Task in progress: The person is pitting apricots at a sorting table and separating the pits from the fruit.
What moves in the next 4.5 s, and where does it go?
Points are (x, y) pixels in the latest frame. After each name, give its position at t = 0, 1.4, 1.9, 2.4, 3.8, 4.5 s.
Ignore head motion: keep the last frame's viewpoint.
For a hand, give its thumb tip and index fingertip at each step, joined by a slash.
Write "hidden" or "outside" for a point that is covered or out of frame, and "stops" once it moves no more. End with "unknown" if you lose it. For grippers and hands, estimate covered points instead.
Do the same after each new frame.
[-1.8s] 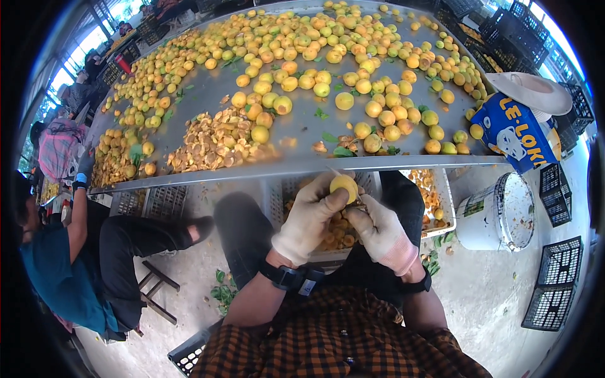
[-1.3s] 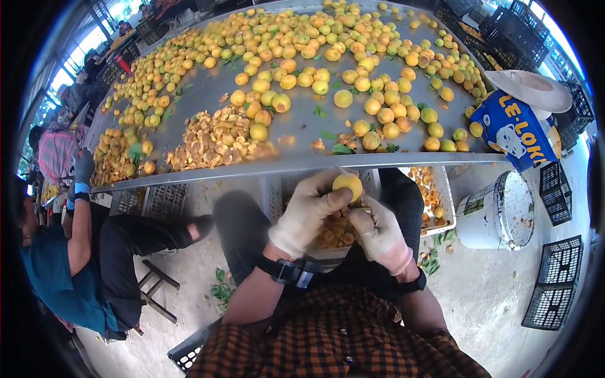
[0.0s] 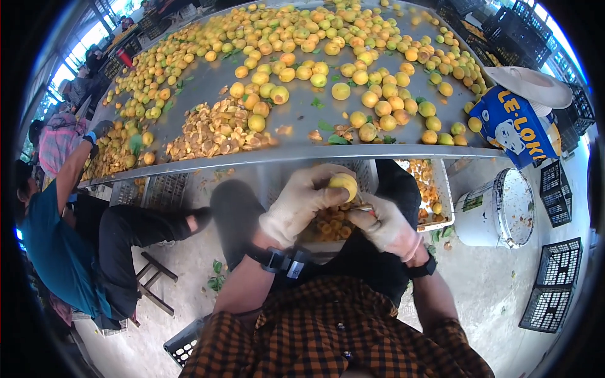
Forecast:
red-handled curved pitting knife: (367, 208) (413, 152) (400, 147) (403, 149) (432, 146) (407, 157)
yellow apricot: (343, 187) (349, 194) (347, 205) (349, 194) (335, 180) (348, 190)
left hand: (345, 196)/(352, 177) (339, 174)/(355, 186) (343, 186)/(362, 195) (344, 173)/(357, 182) (327, 165)/(347, 166) (332, 165)/(352, 185)
right hand: (349, 215)/(346, 202) (430, 136)/(401, 133) (398, 126)/(378, 134) (396, 126)/(382, 135) (432, 117)/(414, 120) (407, 132)/(387, 136)

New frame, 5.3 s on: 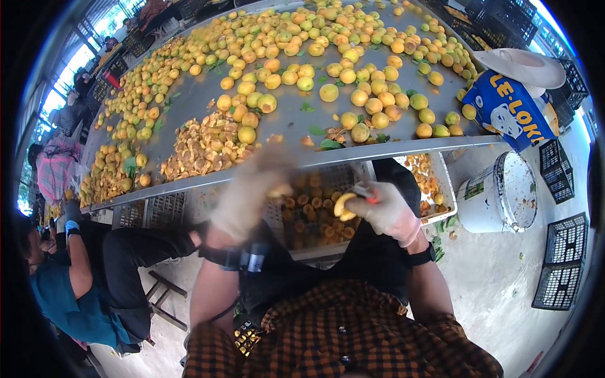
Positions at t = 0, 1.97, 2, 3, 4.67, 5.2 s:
red-handled curved pitting knife: (367, 195) (353, 188) (354, 189) (350, 198) (356, 203) (360, 206)
orange-yellow apricot: hidden (303, 170) (304, 170) (320, 182) (342, 182) (344, 183)
left hand: (283, 183)/(290, 151) (299, 183)/(304, 145) (300, 184)/(304, 145) (305, 184)/(327, 162) (336, 189)/(348, 168) (331, 183)/(343, 160)
right hand: (347, 205)/(347, 204) (348, 201)/(349, 176) (349, 201)/(349, 176) (343, 207)/(344, 192) (351, 208)/(340, 199) (352, 210)/(342, 205)

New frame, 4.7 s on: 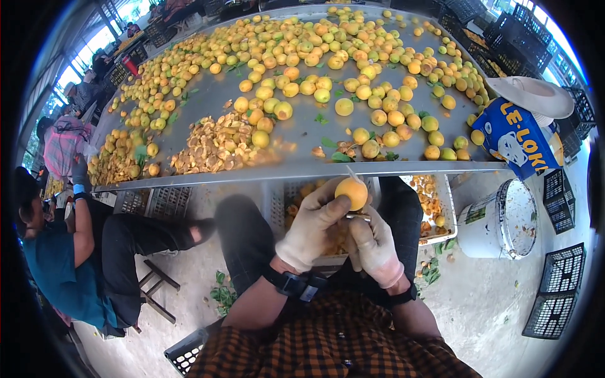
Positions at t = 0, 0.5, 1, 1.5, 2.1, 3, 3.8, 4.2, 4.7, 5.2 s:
red-handled curved pitting knife: (361, 215) (365, 219) (370, 225) (442, 185) (394, 169) (398, 186) (412, 168) (407, 171) (407, 171) (359, 184)
orange-yellow apricot: (351, 194) (353, 196) (354, 203) (355, 211) (348, 210) (344, 208) (330, 188) (344, 194) (320, 194) (337, 180)
left hand: (344, 200)/(357, 182) (340, 194)/(353, 174) (343, 203)/(360, 191) (349, 200)/(372, 206) (338, 192)/(356, 201) (346, 196)/(351, 195) (318, 178)/(332, 178) (329, 179)/(342, 178) (320, 189)/(327, 180) (334, 189)/(335, 187)
right hand: (356, 220)/(346, 210) (357, 222)/(348, 216) (356, 231)/(351, 225) (456, 166)/(426, 167) (412, 146)/(389, 140) (370, 161)/(362, 163) (397, 142)/(389, 142) (391, 141)/(379, 139) (397, 152)/(379, 155) (339, 182)/(342, 179)

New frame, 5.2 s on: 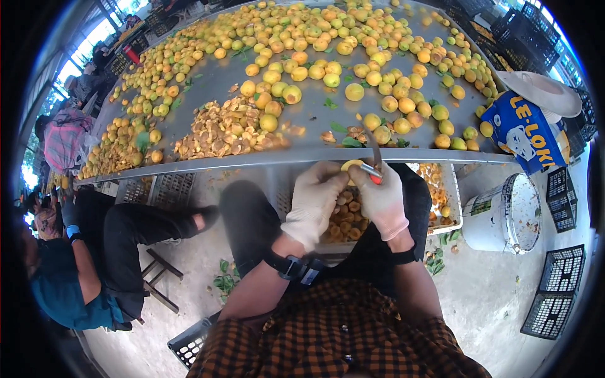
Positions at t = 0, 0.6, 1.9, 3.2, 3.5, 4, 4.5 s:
red-handled curved pitting knife: (373, 172) (377, 199) (388, 197) (374, 204) (367, 206) (367, 206) (365, 213)
yellow apricot with a brown blemish: (292, 94) (292, 94) (341, 176) (343, 174) (347, 177) (349, 178) (351, 184)
left hand: (347, 177)/(348, 174) (280, 102)/(276, 84) (350, 207)/(344, 147) (328, 171)/(353, 177) (326, 173)/(353, 175) (342, 176)/(354, 176) (345, 188)/(353, 172)
right hand: (353, 169)/(356, 166) (361, 202)/(364, 191) (375, 209)/(385, 179) (370, 214)/(374, 197) (359, 212)/(367, 198) (359, 212)/(371, 208) (356, 217)/(365, 208)

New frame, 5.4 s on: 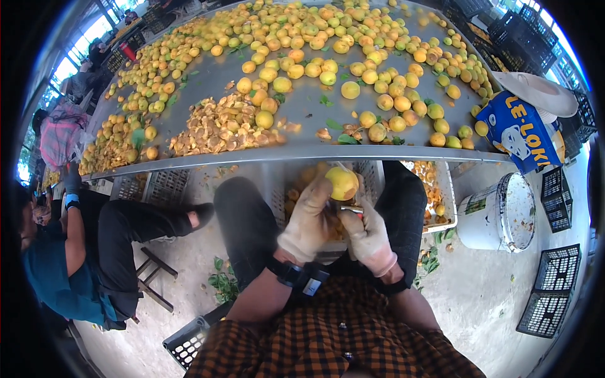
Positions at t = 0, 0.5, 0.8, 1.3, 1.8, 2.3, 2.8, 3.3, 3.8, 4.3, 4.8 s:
red-handled curved pitting knife: (354, 209) (359, 212) (360, 217) (349, 203) (440, 167) (420, 167) (415, 156) (414, 150) (387, 171) (433, 164) (429, 164)
yellow apricot with a brown blemish: (341, 183) (339, 184) (337, 191) (340, 178) (355, 191) (354, 183) (355, 209) (352, 191) (344, 181) stops
left hand: (327, 187)/(349, 173) (324, 185)/(347, 169) (322, 193)/(345, 174) (321, 169)/(345, 166) (333, 180)/(363, 176) (336, 175)/(365, 172) (350, 183)/(367, 203) (343, 166)/(359, 183) (353, 176)/(349, 166) (326, 159)/(346, 167) (325, 156)/(350, 168)
right hand: (340, 215)/(344, 203) (341, 219)/(343, 207) (346, 222)/(350, 208) (338, 208)/(334, 208) (459, 145)/(431, 132) (443, 150)/(420, 140) (407, 142)/(387, 151) (405, 130)/(387, 139) (357, 146)/(354, 153) (430, 135)/(413, 137) (432, 138)/(408, 133)

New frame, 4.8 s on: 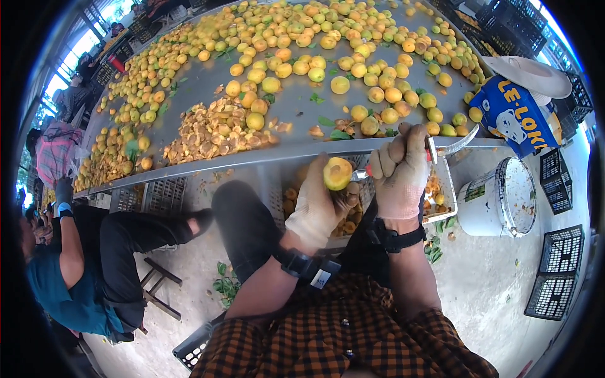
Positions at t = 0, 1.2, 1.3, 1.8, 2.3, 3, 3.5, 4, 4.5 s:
red-handled curved pitting knife: (424, 155) (401, 148) (402, 143) (377, 157) (380, 155) (403, 150) (387, 153) (412, 154) (411, 149)
yellow apricot with a brown blemish: (337, 174) (322, 173) (329, 176) (327, 185) (334, 193) (326, 180) (337, 189) (332, 177) (345, 182)
left hand: (319, 154)/(345, 164) (308, 160)/(320, 156) (309, 164)/(324, 159) (311, 166)/(325, 171) (320, 168)/(332, 171) (314, 159)/(325, 162) (321, 167)/(336, 167) (316, 159)/(333, 164) (329, 165)/(344, 172)
right hand: (426, 128)/(401, 124) (392, 124)/(375, 133) (396, 116)/(375, 121) (355, 134)/(345, 139) (357, 136)/(347, 145) (389, 125)/(377, 132) (370, 130)/(358, 139) (396, 126)/(382, 130) (400, 122)/(382, 128)

